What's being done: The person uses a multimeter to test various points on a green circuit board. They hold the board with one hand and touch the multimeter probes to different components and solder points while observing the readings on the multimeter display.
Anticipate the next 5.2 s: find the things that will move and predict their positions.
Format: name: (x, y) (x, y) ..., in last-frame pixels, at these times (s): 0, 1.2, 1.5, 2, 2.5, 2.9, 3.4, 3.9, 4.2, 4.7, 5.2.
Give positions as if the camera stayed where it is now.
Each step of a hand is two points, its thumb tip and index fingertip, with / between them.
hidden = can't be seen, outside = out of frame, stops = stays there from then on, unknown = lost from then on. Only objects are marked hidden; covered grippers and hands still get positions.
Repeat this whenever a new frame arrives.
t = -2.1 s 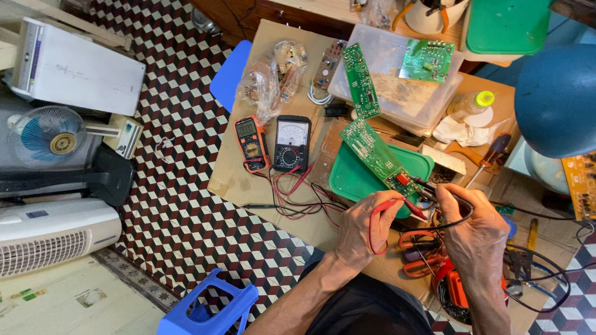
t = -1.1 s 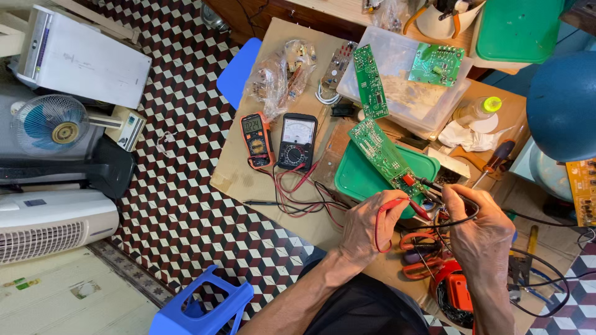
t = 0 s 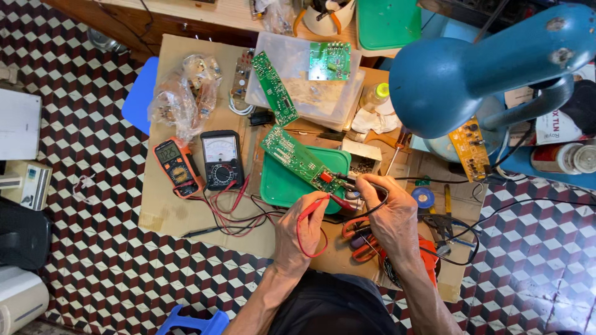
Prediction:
black multimeter probe: (370, 185) (370, 182) (381, 185) (375, 186) (379, 185) (375, 186) (377, 189) (372, 191) (379, 191) stops
left hand: (324, 205)/(322, 195) (322, 203)/(320, 193) (333, 209)/(333, 200) (328, 210)/(323, 202) (330, 210)/(325, 201) (327, 206)/(326, 197) (326, 203)/(325, 194) (326, 217)/(326, 201) (329, 210)/(326, 202) stops
right hand: (361, 183)/(361, 179) (362, 180)/(357, 178) (367, 181)/(369, 178) (367, 184)/(368, 181) (364, 183)/(366, 178) (365, 184)/(364, 180) (370, 188)/(371, 183) (362, 191)/(365, 184) (370, 191)/(375, 185) stops

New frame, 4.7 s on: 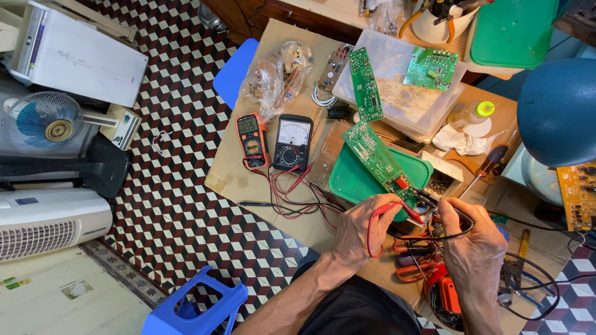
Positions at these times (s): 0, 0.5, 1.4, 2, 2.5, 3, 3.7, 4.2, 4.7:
red multimeter probe: (383, 209) (383, 208) (378, 202) (379, 202) (380, 204) (380, 204) (326, 237) (320, 218) (310, 218)
black multimeter probe: (453, 208) (452, 207) (452, 203) (450, 201) (451, 202) (451, 202) (348, 213) (326, 222) (321, 222)
left hand: (396, 211)/(396, 202) (396, 210)/(395, 201) (392, 202)/(393, 193) (393, 203)/(393, 193) (394, 203)/(394, 194) (394, 204)/(395, 194) (343, 225)/(362, 223) (319, 210)/(331, 211) (313, 210)/(325, 210)
right hand: (443, 205)/(447, 202) (442, 205)/(446, 202) (443, 199)/(446, 193) (441, 197)/(443, 191) (441, 197)/(441, 192) (440, 198)/(442, 192) (363, 268)/(361, 234) (450, 219)/(450, 207) (449, 213)/(456, 207)

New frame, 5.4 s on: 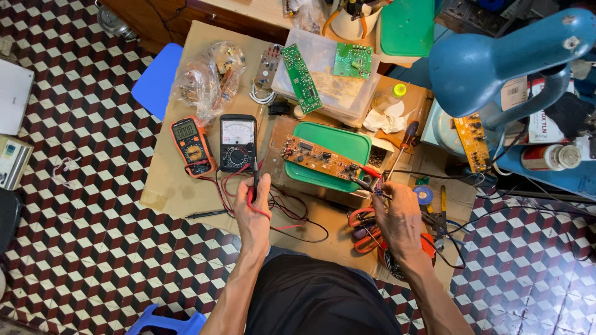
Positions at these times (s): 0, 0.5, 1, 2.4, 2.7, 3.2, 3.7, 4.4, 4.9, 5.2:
red multimeter probe: (250, 193) (255, 178) (265, 175) (275, 176) stops
black multimeter probe: (255, 179) (260, 168) (270, 164) (280, 164) (281, 165) stops
left hand: (264, 178)/(265, 186) (271, 166)/(269, 170) (277, 161)/(280, 165) (286, 164)/(288, 167) (287, 164)/(289, 163) (287, 166)/(288, 164) stops
right hand: (375, 198)/(386, 186) (333, 184)/(341, 157) (324, 180)/(328, 151) (312, 176)/(313, 152) (313, 177)/(312, 153) (314, 177)/(312, 154) (317, 178)/(312, 153) stops

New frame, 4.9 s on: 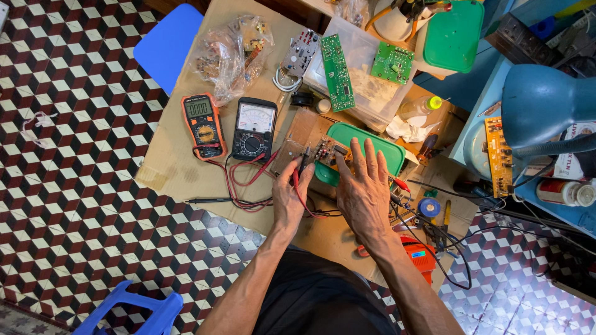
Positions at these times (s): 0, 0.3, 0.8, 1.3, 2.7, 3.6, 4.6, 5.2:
red multimeter probe: (296, 174) (296, 175) (294, 176) (293, 174) (294, 173) (323, 228) (333, 238) (342, 221)
black multimeter probe: (303, 163) (302, 165) (301, 165) (300, 164) (301, 163) (333, 221) (421, 227) (429, 252)
left hand: (312, 166)/(305, 162) (312, 167)/(308, 164) (309, 167)/(304, 161) (309, 166)/(308, 165) (310, 164)/(309, 164) (331, 233)/(335, 212) (344, 233)/(341, 208) (349, 225)/(348, 206)
right hand: (343, 185)/(340, 155) (343, 184)/(339, 155) (364, 179)/(370, 156) (334, 199)/(340, 186) (332, 195)/(338, 188) (339, 232)/(337, 222) (424, 235)/(420, 221) (422, 240)/(434, 232)

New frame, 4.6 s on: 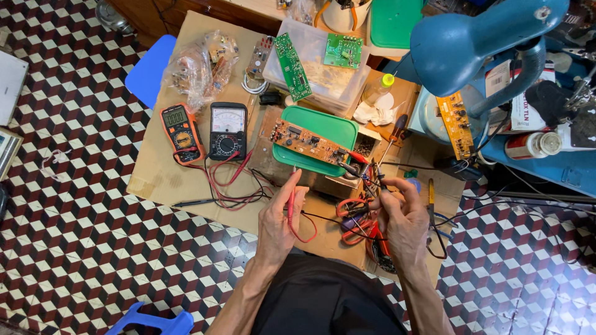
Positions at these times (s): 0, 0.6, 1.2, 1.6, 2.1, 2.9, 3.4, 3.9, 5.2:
red multimeter probe: (292, 200) (298, 183) (293, 185) (289, 184) stops
black multimeter probe: (383, 186) (386, 203) (369, 195) (376, 181) (374, 171) (368, 172) (367, 171) (367, 172) (360, 173)
left hand: (302, 195)/(296, 172) (304, 186)/(303, 170) (300, 186)/(298, 173) (295, 185)/(295, 173) stops
right hand: (385, 193)/(383, 182) (378, 193)/(386, 182) (363, 195)/(365, 182) (369, 182)/(370, 174) (367, 172)/(370, 165) (361, 171)/(366, 165) (359, 171)/(364, 164) (358, 171)/(362, 163) (351, 173)/(356, 163)

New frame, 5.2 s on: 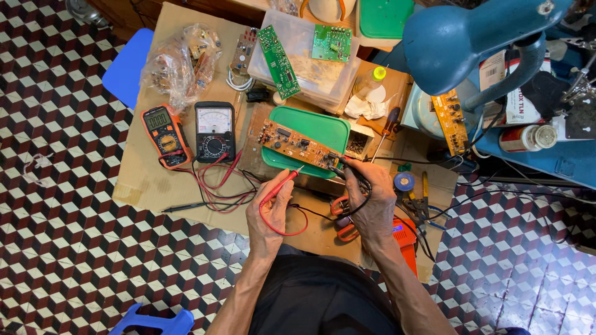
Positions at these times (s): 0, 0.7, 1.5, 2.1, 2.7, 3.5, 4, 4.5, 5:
red multimeter probe: (279, 186) (292, 185) stops
left hand: (288, 187)/(287, 174) (302, 185)/(297, 170) (300, 184)/(295, 169) stops

